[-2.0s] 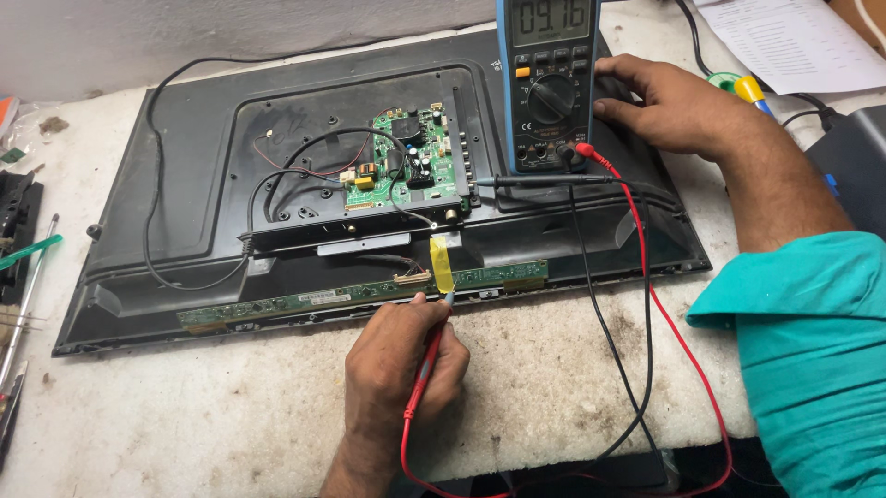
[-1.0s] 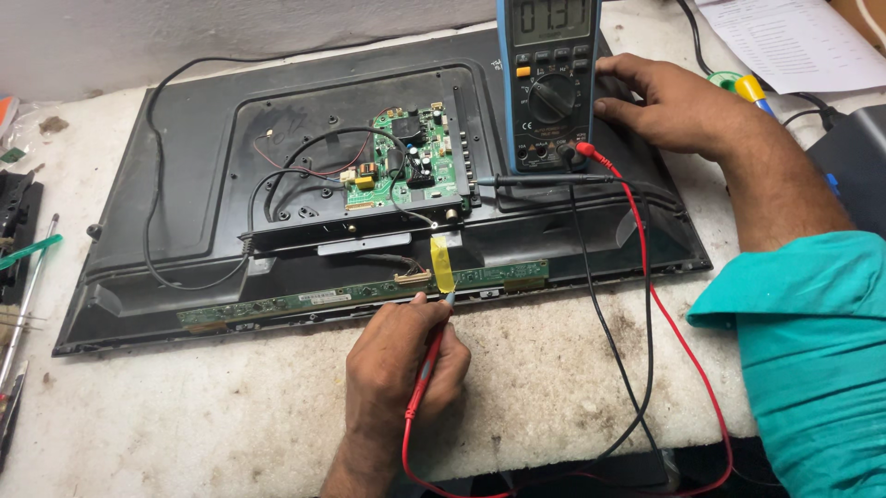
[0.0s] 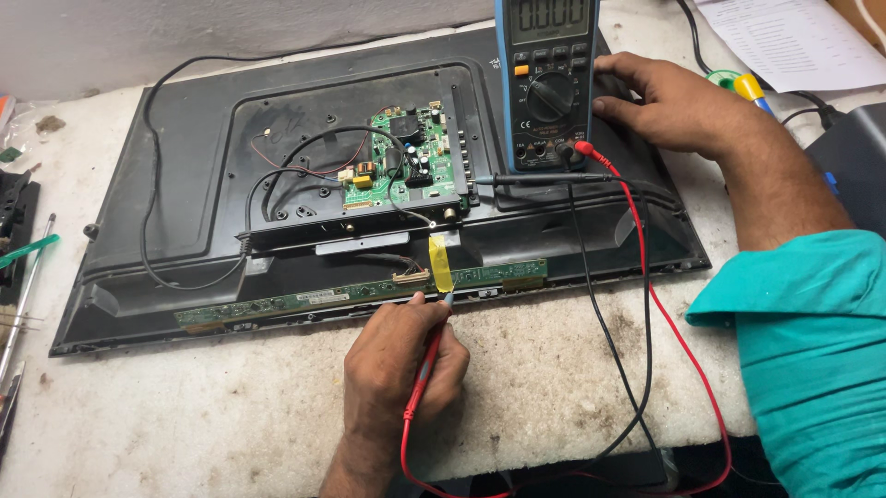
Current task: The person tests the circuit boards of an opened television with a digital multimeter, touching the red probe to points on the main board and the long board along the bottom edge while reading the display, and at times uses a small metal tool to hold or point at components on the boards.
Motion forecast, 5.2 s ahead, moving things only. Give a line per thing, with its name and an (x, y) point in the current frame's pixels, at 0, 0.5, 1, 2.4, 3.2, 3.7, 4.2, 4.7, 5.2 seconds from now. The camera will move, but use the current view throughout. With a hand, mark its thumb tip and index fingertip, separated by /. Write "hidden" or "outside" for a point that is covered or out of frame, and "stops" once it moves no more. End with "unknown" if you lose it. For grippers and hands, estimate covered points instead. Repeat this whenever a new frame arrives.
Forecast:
red multimeter probe: (429, 362) (428, 362) (386, 366) outside outside (350, 414) (382, 385) (378, 371) (380, 367)
left hand: (445, 326)/(445, 307) (445, 328)/(445, 309) (468, 384)/(447, 349) outside outside (375, 368)/(374, 337) (402, 341)/(392, 331) (400, 331)/(390, 320) (402, 327)/(392, 316)
right hand: (598, 111)/(588, 75) (593, 115)/(584, 80) (688, 37)/outside outside/(643, 461) outside/(693, 455) unknown

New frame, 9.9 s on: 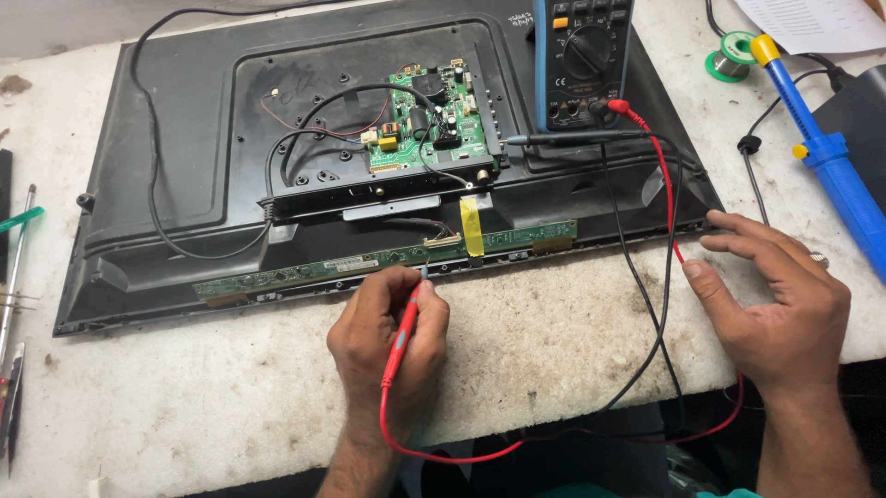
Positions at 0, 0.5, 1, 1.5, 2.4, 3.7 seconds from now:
red multimeter probe: (404, 328) (403, 326) (403, 327) (404, 328) (522, 345) (500, 333)
left hand: (426, 285)/(417, 277) (427, 282)/(414, 273) (427, 282)/(416, 273) (427, 282)/(414, 274) (554, 318)/(551, 274) (523, 313)/(526, 272)

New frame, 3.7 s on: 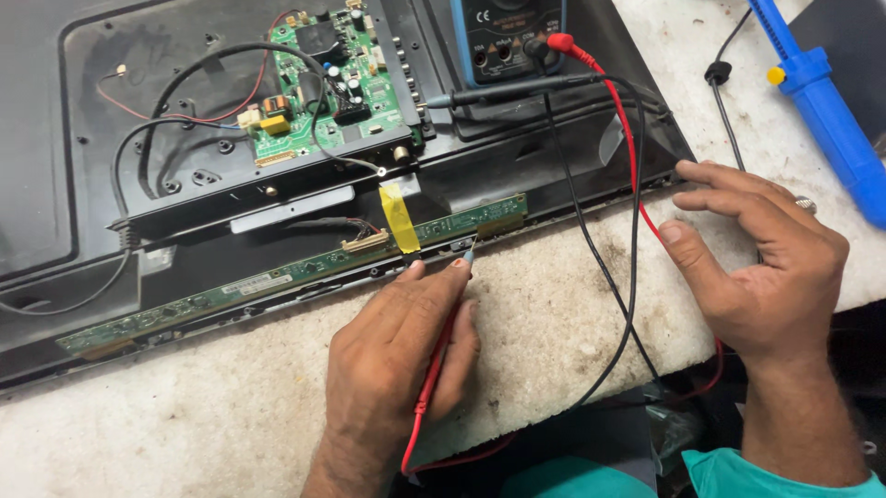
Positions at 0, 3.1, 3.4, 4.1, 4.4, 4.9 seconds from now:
red multimeter probe: (443, 339) (279, 377) (278, 375) (281, 365) stops
left hand: (470, 308)/(466, 262) (298, 334)/(274, 321) (297, 331)/(273, 318) (300, 327)/(274, 308) stops

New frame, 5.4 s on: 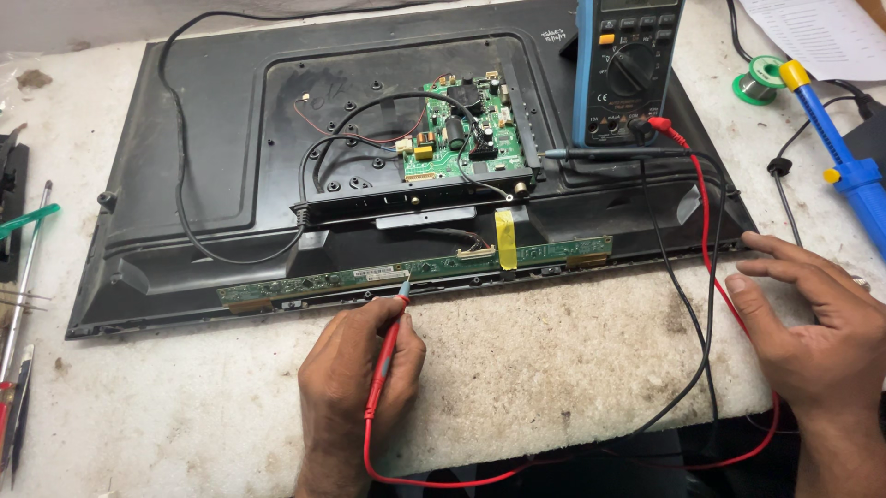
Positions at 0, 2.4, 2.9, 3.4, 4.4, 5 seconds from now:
red multimeter probe: (386, 350) (307, 362) (305, 364) (306, 360) (345, 318) (376, 342)
left hand: (404, 318)/(394, 300) (322, 329)/(311, 316) (324, 331)/(311, 312) (323, 325)/(311, 311) (349, 327)/(344, 311) (363, 318)/(365, 342)

